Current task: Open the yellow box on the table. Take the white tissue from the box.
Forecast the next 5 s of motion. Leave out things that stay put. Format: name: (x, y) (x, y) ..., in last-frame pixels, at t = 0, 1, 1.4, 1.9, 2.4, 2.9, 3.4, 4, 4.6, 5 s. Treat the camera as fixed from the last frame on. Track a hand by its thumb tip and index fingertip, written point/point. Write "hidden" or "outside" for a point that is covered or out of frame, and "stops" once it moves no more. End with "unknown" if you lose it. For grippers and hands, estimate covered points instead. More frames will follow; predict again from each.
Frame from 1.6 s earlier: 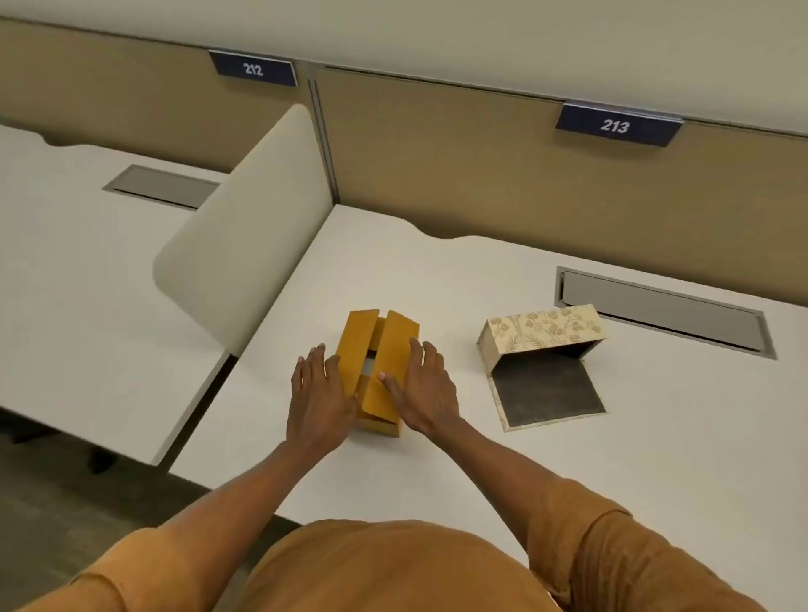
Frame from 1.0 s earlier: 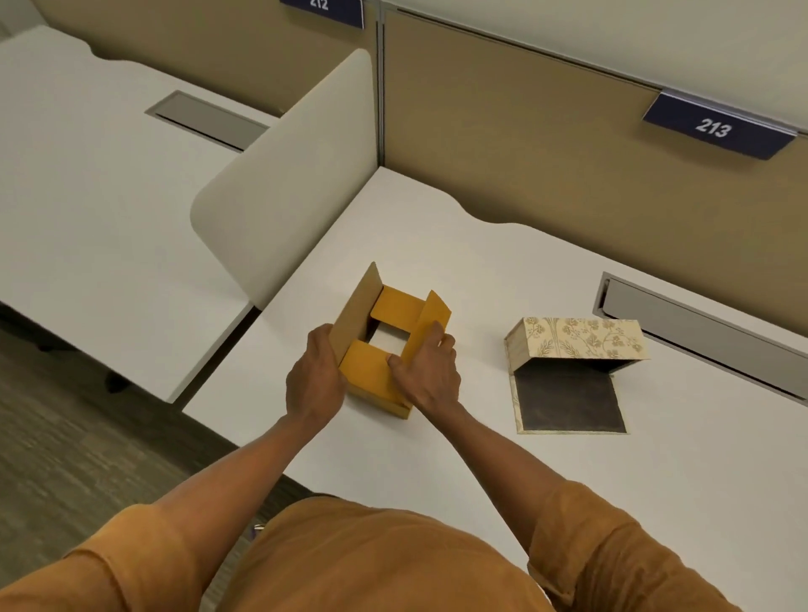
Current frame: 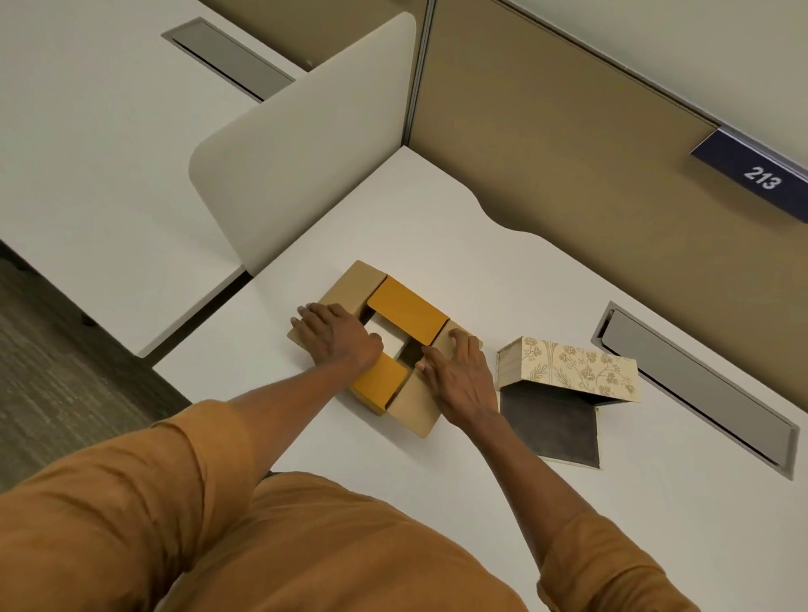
stack of white tissues: (385, 338) (385, 338) (385, 338) (385, 338) (381, 339) (378, 338) (377, 335) (377, 332) (376, 328) (376, 324)
left hand: (375, 339)/(324, 311) (350, 396)/(336, 317) (351, 393)/(336, 319) (351, 391)/(337, 318) (350, 390)/(336, 319) (346, 385)/(336, 318) (347, 387)/(336, 320) (349, 388)/(336, 318) (349, 388)/(336, 318) (355, 396)/(335, 321)
right hand: (421, 360)/(430, 357) (421, 301)/(443, 302) (412, 321)/(435, 305) (379, 338)/(416, 317) (367, 328)/(395, 339) (362, 326)/(402, 342) (359, 324)/(400, 343) (356, 319)/(386, 344) (351, 318)/(371, 335) (355, 317)/(373, 324)

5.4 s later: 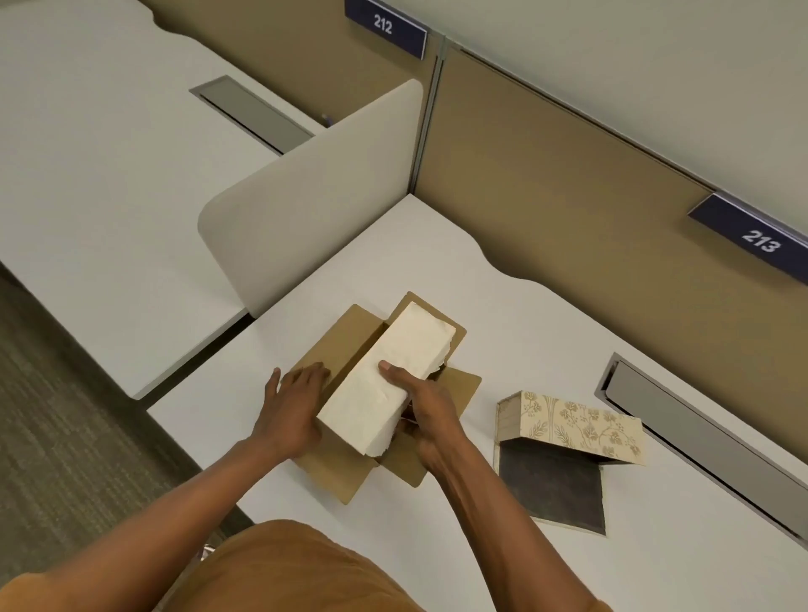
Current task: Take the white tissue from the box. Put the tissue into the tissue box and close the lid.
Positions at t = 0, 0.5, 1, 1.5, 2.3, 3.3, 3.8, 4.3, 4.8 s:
stack of white tissues: (388, 377) (462, 424) (499, 463) (511, 481) (529, 477) (538, 476) (587, 498) (582, 500) (568, 483)
floral tissue box: (567, 448) (567, 448) (567, 448) (567, 448) (567, 448) (567, 448) (567, 448) (567, 448) (585, 440)
left hand: (321, 429)/(326, 371) (451, 378)/(449, 406) (499, 456)/(491, 444) (510, 473)/(497, 465) (526, 487)/(521, 481) (530, 486)/(517, 483) (534, 496)/(504, 498) (527, 471)/(501, 472) (542, 434)/(543, 396)
right hand: (380, 365)/(398, 368) (455, 411)/(465, 406) (516, 434)/(518, 429) (533, 425)/(535, 422) (559, 421)/(563, 418) (544, 460)/(540, 453) (594, 496)/(592, 477) (586, 500)/(589, 499) (569, 481)/(575, 488)

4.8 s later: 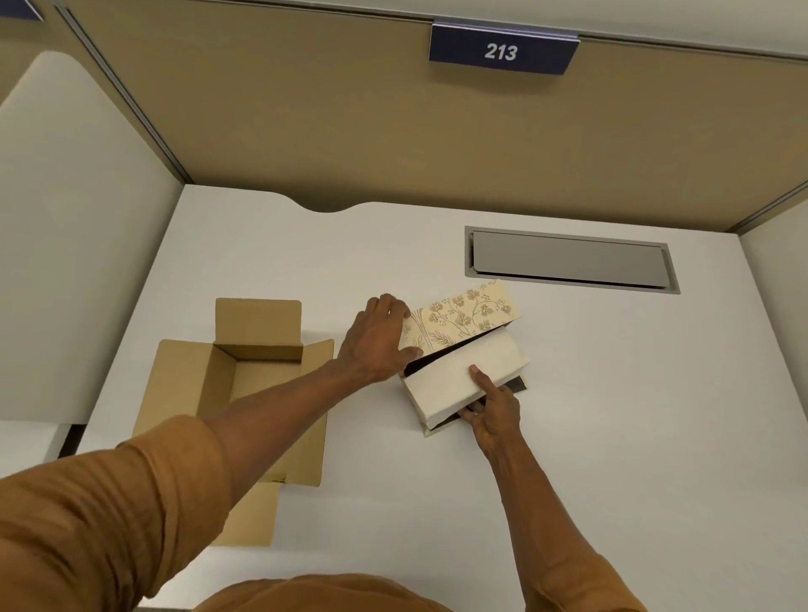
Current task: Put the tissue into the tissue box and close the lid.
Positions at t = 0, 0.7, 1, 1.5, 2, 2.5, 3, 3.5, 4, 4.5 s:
stack of white tissues: (466, 376) (467, 369) (470, 375) (471, 378) (471, 373) (472, 368) (470, 371) (472, 356) (481, 320) (484, 290)
floral tissue box: (460, 331) (464, 329) (467, 336) (468, 342) (465, 356) (478, 374) (481, 375) (479, 362) (487, 321) (490, 289)
left hand: (418, 352)/(403, 316) (423, 362)/(409, 319) (425, 378)/(415, 330) (424, 391)/(417, 341) (421, 403)/(425, 361) (412, 443)/(430, 409) (397, 434)/(420, 414) (405, 440)/(422, 376) (434, 410)/(438, 334) (440, 377)/(444, 300)
right hand: (466, 373)/(478, 373) (467, 364)/(479, 370) (467, 365)/(476, 373) (468, 368)/(474, 372) (483, 390)/(480, 390) (490, 412)/(488, 405) (519, 400)/(551, 383) (504, 423)/(521, 384) (505, 398)/(527, 349) (500, 374)/(527, 319)

